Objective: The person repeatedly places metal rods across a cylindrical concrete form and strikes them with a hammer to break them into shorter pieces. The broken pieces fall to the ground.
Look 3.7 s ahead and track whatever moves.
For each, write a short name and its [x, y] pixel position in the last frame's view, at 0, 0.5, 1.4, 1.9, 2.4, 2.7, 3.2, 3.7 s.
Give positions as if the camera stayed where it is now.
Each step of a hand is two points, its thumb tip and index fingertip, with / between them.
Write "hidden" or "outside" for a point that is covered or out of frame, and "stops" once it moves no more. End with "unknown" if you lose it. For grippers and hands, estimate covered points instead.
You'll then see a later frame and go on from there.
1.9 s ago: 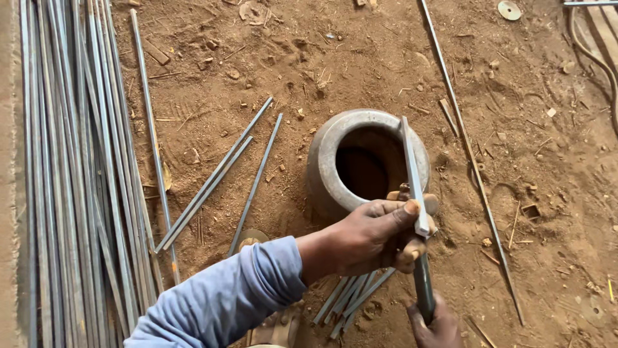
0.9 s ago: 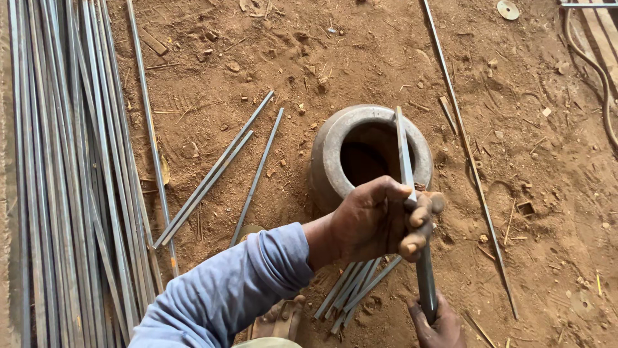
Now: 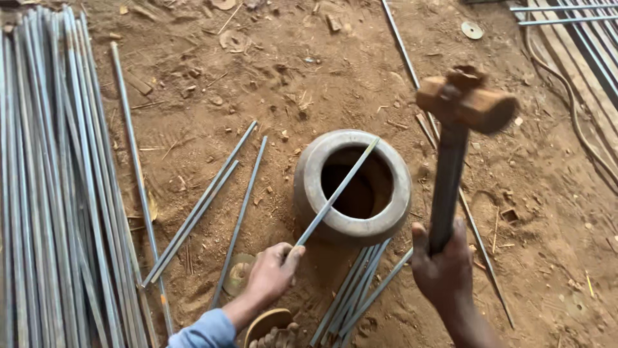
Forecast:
hammer with rusty head and metal handle: [451, 159] [489, 246] [421, 247] [461, 186] [437, 159] [438, 145] [480, 127] [394, 139]
short square metal rod: [335, 195] [339, 202] [376, 175] [331, 152] [310, 172] [295, 182] [288, 195] [288, 201]
left hand: [300, 243]/[297, 263] [333, 277]/[346, 252] [370, 192]/[393, 194] [295, 188]/[291, 202] [267, 212]/[262, 223] [253, 231]/[250, 242] [248, 246]/[246, 261] [251, 263]/[243, 275]
right hand: [415, 226]/[431, 229] [448, 315]/[455, 309] [418, 305]/[435, 297] [409, 261]/[417, 257] [397, 231]/[402, 238] [419, 234]/[423, 237] [437, 215]/[436, 224] [390, 213]/[394, 217]

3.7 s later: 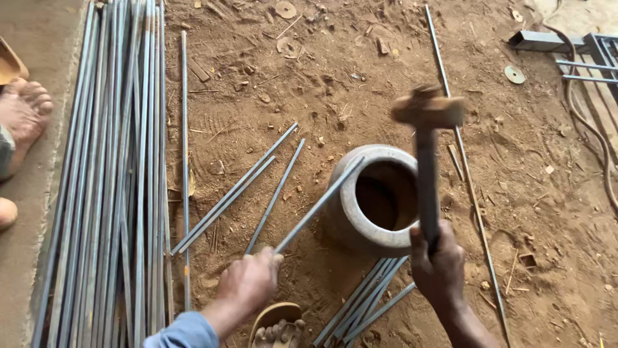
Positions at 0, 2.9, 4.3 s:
hammer with rusty head and metal handle: [427, 162] hidden [422, 248]
short square metal rod: [317, 208] [394, 210] [380, 170]
left hand: [275, 261]/[265, 272] [352, 261]/[365, 234] [365, 205]/[357, 226]

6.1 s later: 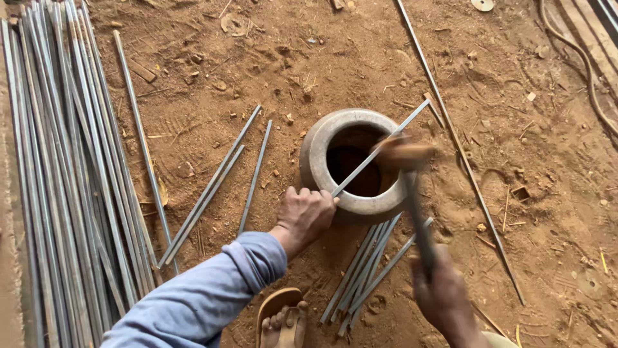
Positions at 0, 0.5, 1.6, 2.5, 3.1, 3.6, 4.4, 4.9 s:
hammer with rusty head and metal handle: [413, 203] [448, 208] [456, 203] [427, 213] [427, 213] [385, 165] [411, 210] [432, 233]
short square metal rod: [377, 152] [378, 158] [376, 158] [392, 161] [379, 164] [320, 169] [256, 201] [246, 217]
left hand: [335, 200]/[319, 208] [360, 211]/[366, 236] [357, 220]/[346, 241] [388, 190]/[407, 216] [364, 189]/[389, 218] [278, 211]/[277, 215] [252, 252]/[246, 245] [330, 301]/[330, 295]
right hand: [419, 261]/[428, 264] [430, 265]/[444, 273] [422, 264]/[438, 266] [423, 269]/[434, 271] [415, 271]/[428, 272] [394, 223]/[402, 222] [413, 273]/[418, 277] [429, 294]/[430, 292]

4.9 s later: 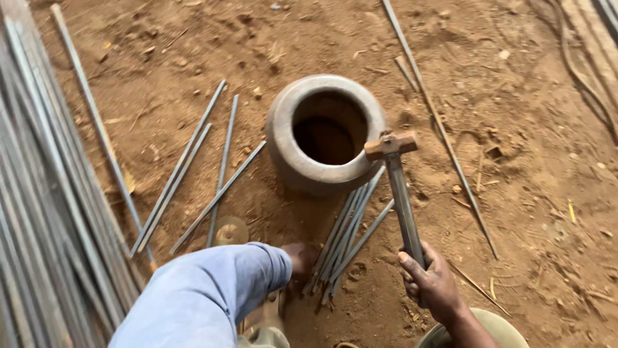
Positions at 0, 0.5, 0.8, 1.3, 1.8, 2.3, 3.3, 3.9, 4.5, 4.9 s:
hammer with rusty head and metal handle: [400, 195] [402, 198] [410, 186] [436, 158] [333, 125] [375, 76] [353, 82] [431, 162] [370, 187] [374, 181]
short square metal rod: hidden [328, 227] [350, 214] [257, 150] [261, 148] [256, 152] [263, 152] [296, 177] [312, 156] [310, 131]
left hand: [310, 273]/[309, 267] [315, 275]/[311, 269] [310, 245]/[306, 248] [226, 199]/[230, 200] [227, 200]/[225, 193] [226, 207]/[230, 209] [227, 228]/[230, 191] [286, 214]/[298, 175] [302, 159]/[321, 154] [299, 159]/[335, 151]
right hand: [399, 254]/[401, 253] [402, 261]/[405, 259] [401, 248]/[403, 237] [399, 234]/[395, 216] [354, 176]/[359, 179] [363, 147]/[366, 152] [353, 163]/[362, 163] [405, 230]/[410, 226] [377, 241]/[390, 236] [380, 238]/[391, 233]

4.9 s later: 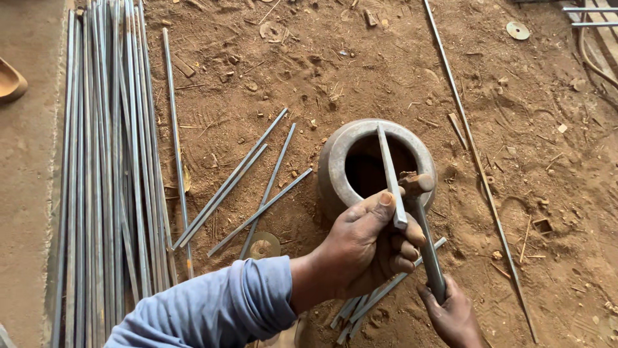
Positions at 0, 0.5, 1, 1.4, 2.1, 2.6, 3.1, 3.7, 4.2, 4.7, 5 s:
hammer with rusty head and metal handle: [423, 230] [429, 236] [459, 213] [429, 177] [457, 124] [436, 212] [418, 228] [435, 233] [476, 200] [441, 136] [502, 130]
short square metal rod: [389, 172] [385, 172] [372, 152] [366, 137] [333, 185] [254, 219] [272, 205] stops
short square metal rod: hidden hidden hidden hidden hidden hidden hidden [419, 268] [332, 175] stops
left hand: [381, 194]/[413, 194] [380, 193]/[415, 191] [349, 195]/[346, 213] [340, 186]/[328, 212] [303, 244]/[278, 259] [271, 270]/[265, 272] [364, 310]/[352, 293] [358, 271]/[353, 274] [284, 210]/[285, 220] [285, 219]/[286, 211] [289, 218]/[286, 214]
right hand: [421, 288]/[432, 285] [423, 288]/[435, 286] [433, 279]/[439, 279] [418, 237]/[422, 243] [436, 197]/[443, 198] [443, 276]/[454, 275] [424, 294]/[430, 290] [436, 298]/[441, 288] [447, 264]/[449, 258] [439, 199]/[434, 201] [448, 211]/[449, 220]

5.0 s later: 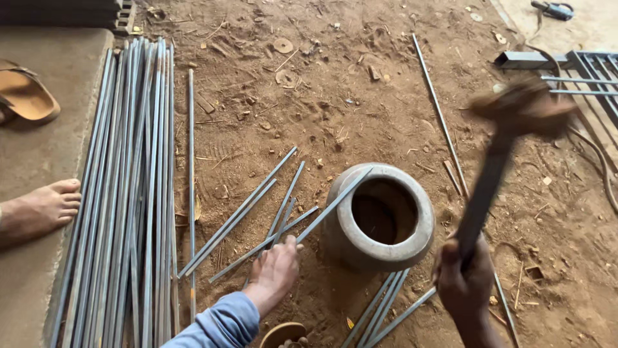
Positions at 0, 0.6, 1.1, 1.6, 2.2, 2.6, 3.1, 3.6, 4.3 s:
hammer with rusty head and metal handle: [491, 174] [413, 187] [411, 262] [403, 273] [434, 250] [411, 209] [471, 233] [433, 225] [433, 228]
short square metal rod: [332, 207] [338, 210] [384, 204] [375, 197] [343, 196] [342, 196] [394, 229] [391, 207] [380, 206]
left hand: [292, 245]/[289, 242] [290, 255]/[297, 229] [376, 220]/[396, 220] [370, 207]/[397, 218] [305, 239]/[300, 241] [299, 238]/[298, 239] [316, 241]/[333, 215] [383, 228]/[402, 227] [363, 235]/[368, 254]
right hand: [445, 244]/[445, 253] [412, 239]/[417, 243] [409, 318]/[421, 312] [400, 327]/[413, 320] [418, 319]/[430, 311] [402, 264]/[413, 266] [439, 299]/[447, 300] [428, 276]/[440, 280] [424, 280]/[429, 285]

